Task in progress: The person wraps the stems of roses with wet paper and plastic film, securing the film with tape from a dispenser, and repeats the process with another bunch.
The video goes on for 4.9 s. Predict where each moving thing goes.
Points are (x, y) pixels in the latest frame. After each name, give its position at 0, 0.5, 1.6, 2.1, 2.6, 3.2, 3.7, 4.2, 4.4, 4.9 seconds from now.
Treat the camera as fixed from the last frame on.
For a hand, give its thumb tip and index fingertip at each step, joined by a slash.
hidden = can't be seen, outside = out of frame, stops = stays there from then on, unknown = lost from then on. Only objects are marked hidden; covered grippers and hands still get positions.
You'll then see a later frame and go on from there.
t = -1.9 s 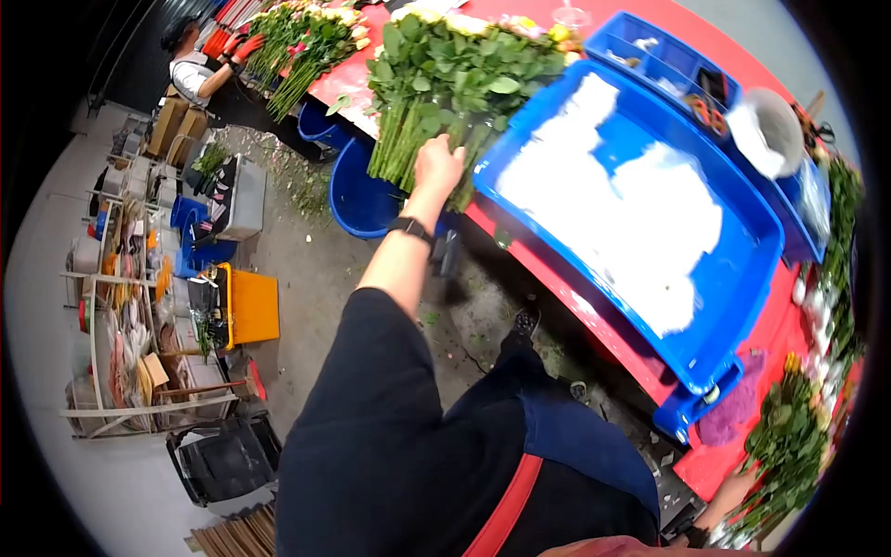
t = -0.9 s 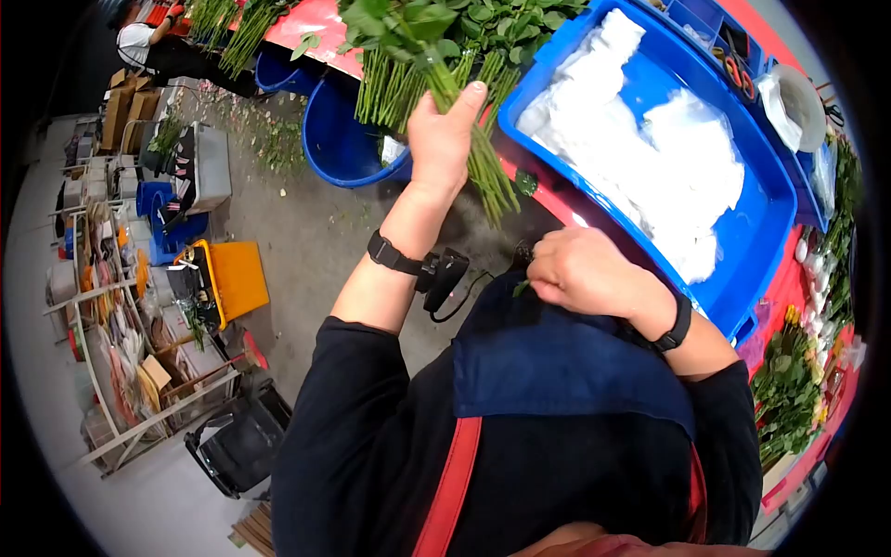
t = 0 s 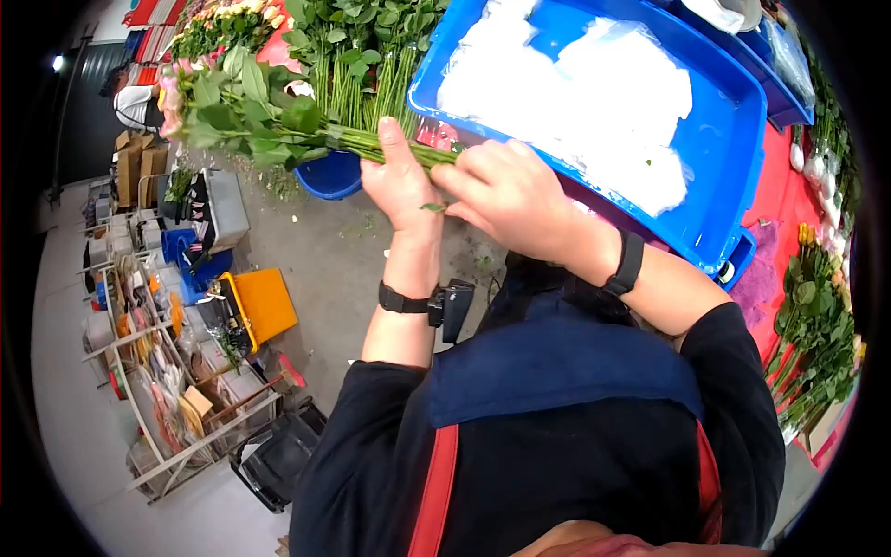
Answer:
bunch of roses: (306, 131) (312, 155) (470, 224) (496, 198) (509, 219) (497, 254) (490, 233) (483, 212) (482, 215) (509, 209)
wet white paper sheet: hidden hidden (633, 173) (663, 149) (648, 141) (588, 158) (582, 168) (547, 126) (540, 121) (577, 120)
left hand: (381, 121)/(392, 121) (376, 142)/(392, 144) (549, 177)/(535, 180) (570, 143)/(560, 140) (598, 172)/(585, 170) (570, 168)/(572, 203) (567, 168)/(577, 194) (531, 124)/(540, 163) (526, 119)/(537, 157) (559, 117)/(562, 154)
right hand: (462, 200)/(473, 197) (494, 239)/(492, 166) (611, 149)/(615, 147) (674, 90)/(666, 93) (652, 124)/(658, 111) (589, 154)/(586, 121) (578, 157)/(579, 155) (594, 134)/(598, 121) (657, 103)/(653, 103) (598, 143)/(606, 114)

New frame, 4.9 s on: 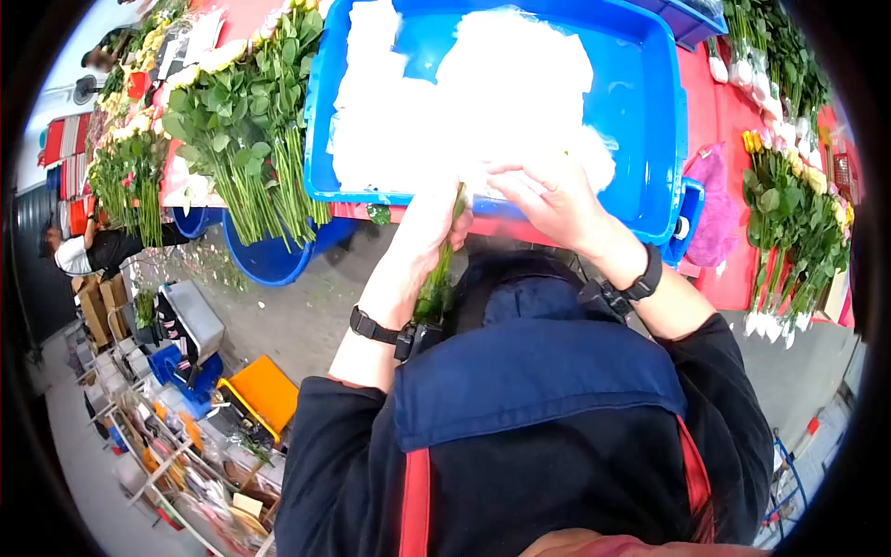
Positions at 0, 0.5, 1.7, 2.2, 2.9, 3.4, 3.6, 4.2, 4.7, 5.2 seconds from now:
bunch of roses: (436, 285) (462, 286) (352, 298) (367, 299) (335, 314) (314, 288) (340, 282) (416, 321) (503, 343) (621, 393)
wet white paper sheet: (469, 170) (488, 173) (354, 155) (408, 182) (372, 173) (306, 180) (330, 163) (473, 181) (631, 281) (704, 348)
clear plastic film: hidden hidden (476, 144) (442, 166) (386, 181) (333, 204) (345, 186) (470, 206) (622, 285) (697, 349)
left hand: (451, 168)/(469, 204) (466, 173)/(496, 196) (333, 176)/(362, 170) (398, 199)/(403, 205) (376, 207)/(378, 195) (309, 188)/(321, 182) (326, 167)/(348, 163) (473, 244)/(472, 219) (606, 312)/(593, 297) (671, 372)/(660, 372)
right hand: (497, 194)/(495, 156) (476, 188)/(471, 147) (485, 147)/(492, 148) (420, 186)/(425, 173) (392, 193)/(387, 187) (367, 243)/(373, 233) (345, 264)/(349, 255) (477, 235)/(472, 222) (680, 282)/(684, 273) (676, 358)/(679, 347)

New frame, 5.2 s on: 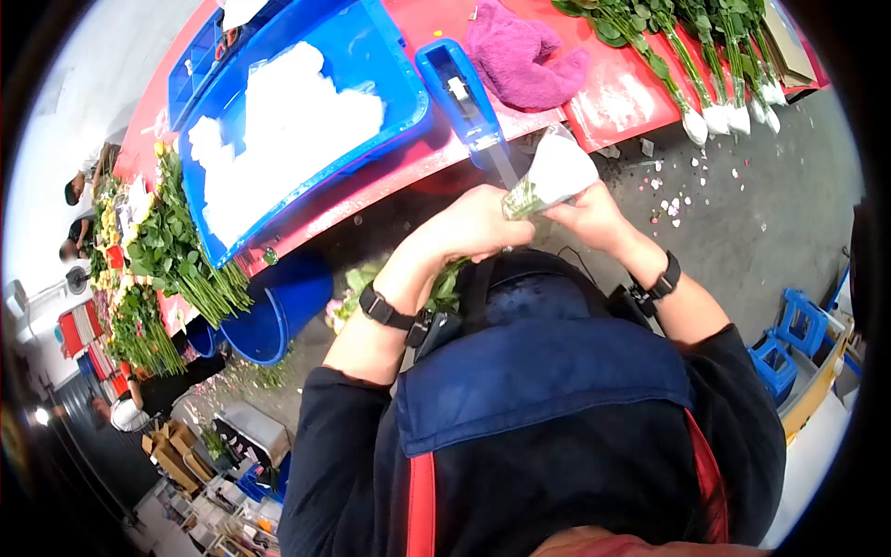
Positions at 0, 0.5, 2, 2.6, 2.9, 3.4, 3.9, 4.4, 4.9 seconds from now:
bunch of roses: (439, 285) (376, 293) outside (636, 9) outside stops
bunch of roses: hidden hidden hidden (194, 259) (194, 259) (177, 264) (158, 330) (248, 326) (251, 285)
wet white paper sheet: (561, 170) (505, 152) hidden hidden hidden hidden hidden hidden hidden
clear plastic film: (550, 178) (499, 162) hidden hidden hidden hidden hidden hidden hidden
wet white paper sheet: hidden hidden hidden hidden hidden hidden hidden (264, 178) (235, 180)
left hand: (529, 228)/(518, 237) (486, 206)/(468, 207) (672, 151)/(683, 124) (261, 279)/(255, 277) (192, 284)/(193, 287) (170, 268)/(174, 266) (196, 336)/(190, 337) (240, 267)/(238, 280) (226, 212)/(229, 214)
right hand: (536, 209)/(533, 195) (514, 181)/(505, 170) (652, 139)/(650, 127) (670, 84)/(689, 88) (593, 34)/(606, 13) (222, 238)/(211, 223) (211, 310)/(216, 293) (259, 188)/(260, 181) (226, 169)/(231, 173)

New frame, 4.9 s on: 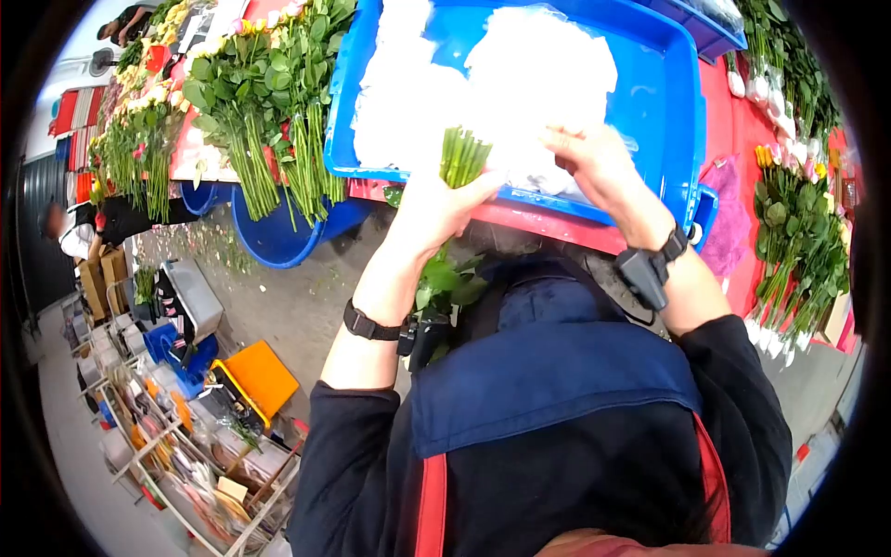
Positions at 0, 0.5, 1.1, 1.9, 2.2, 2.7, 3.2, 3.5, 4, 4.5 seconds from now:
bunch of roses: (443, 272) (450, 257) (454, 265) (466, 267) (454, 257) (394, 233) (400, 233) (390, 236) (364, 236) (409, 266)
wet white paper sheet: (536, 156) (639, 139) (584, 149) (508, 152) (486, 133) (408, 116) (433, 130) (418, 131) (390, 119) (469, 133)
clear plastic film: hidden hidden hidden hidden hidden (499, 94) (473, 132) (448, 124) (397, 142) (470, 170)
left hand: (498, 180)/(487, 178) (494, 162)/(483, 158) (507, 170)/(495, 179) (489, 148)/(513, 167) (479, 158)/(495, 168) (398, 123)/(411, 132) (423, 139)/(436, 152) (413, 149)/(420, 156) (378, 129)/(388, 126) (455, 194)/(461, 173)
right hand: (539, 136)/(526, 137) (668, 105)/(640, 93) (583, 113)/(582, 103) (489, 169)/(474, 158) (476, 145)/(451, 146) (490, 115)/(498, 95) (475, 142)/(475, 137) (472, 118)/(467, 117) (380, 214)/(383, 207) (447, 257)/(458, 247)

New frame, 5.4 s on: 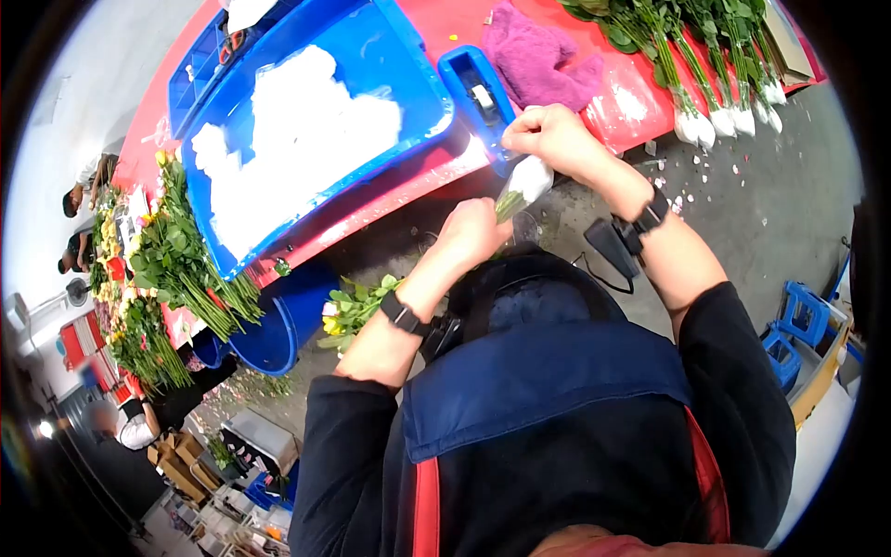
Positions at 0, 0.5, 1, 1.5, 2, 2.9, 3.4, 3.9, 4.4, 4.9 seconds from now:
bunch of roses: (379, 301) (436, 289) (369, 293) (343, 328) (348, 220) (647, 16) (560, 11) stops
bunch of roses: hidden hidden hidden hidden hidden (174, 261) (187, 240) (131, 313) (200, 351) (246, 310)
wet white paper sheet: (530, 177) (595, 184) (490, 154) (507, 195) (562, 106) (695, 123) hidden hidden hidden hidden
clear plastic film: (523, 187) (585, 194) (485, 164) (499, 205) (551, 111) (692, 114) hidden hidden hidden hidden
left hand: (508, 225)/(489, 221) (571, 243)/(554, 245) (465, 204)/(450, 210) (471, 263)/(458, 264) (493, 138)/(479, 133) (213, 273)/(216, 274) (206, 250)/(207, 260) (148, 306)/(158, 295) (276, 311)/(265, 303) (259, 242)/(261, 255)
right hand: (507, 143)/(509, 142) (540, 156)/(530, 126) (489, 212)/(493, 228) (474, 192)/(443, 192) (551, 166)/(534, 139) (706, 86)/(720, 76) (429, 50)/(420, 23) (204, 332)/(210, 318) (243, 300)/(247, 285) (265, 152)/(275, 146)

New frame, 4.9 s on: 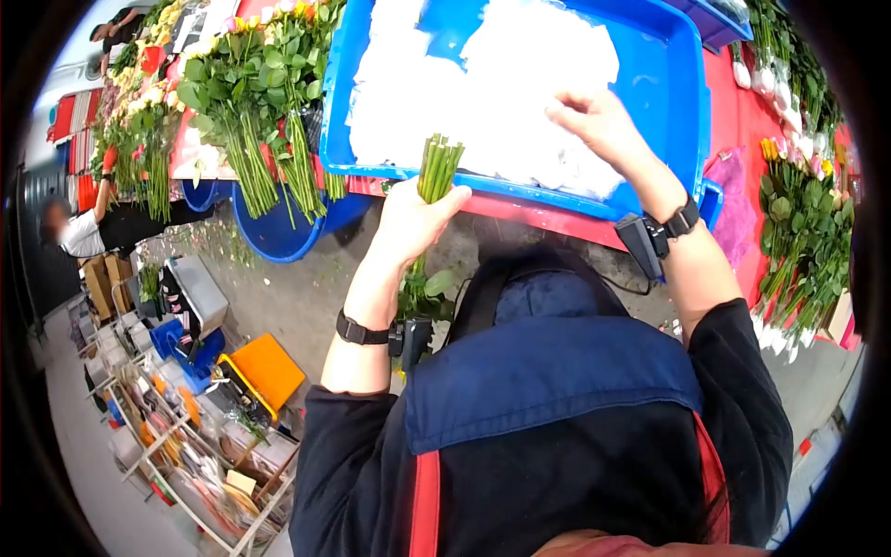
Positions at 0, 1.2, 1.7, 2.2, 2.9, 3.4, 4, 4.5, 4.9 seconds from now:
bunch of roses: (420, 278) (435, 273) (473, 269) (462, 259) (372, 235) (365, 251) (326, 251) (376, 264) (513, 339)
wet white paper sheet: (550, 118) (543, 143) (518, 149) (512, 141) (406, 123) (414, 137) (355, 103) (428, 108) (593, 208)
clear plastic film: hidden hidden hidden hidden (508, 127) (451, 145) (363, 148) (434, 168) (590, 227)
left hand: (465, 194)/(451, 207) (509, 181)/(495, 190) (495, 148)/(521, 179) (488, 166)/(506, 163) (396, 138)/(404, 146) (404, 155)/(417, 158) (340, 112)/(361, 117) (423, 177)/(427, 160) (583, 255)/(572, 238)
right hand: (547, 110)/(548, 107) (541, 140)/(545, 114) (507, 171)/(490, 142) (487, 155)/(473, 152) (508, 134)/(519, 130) (463, 141)/(462, 137) (354, 223)/(367, 211) (445, 224)/(459, 167) (560, 269)/(566, 266)

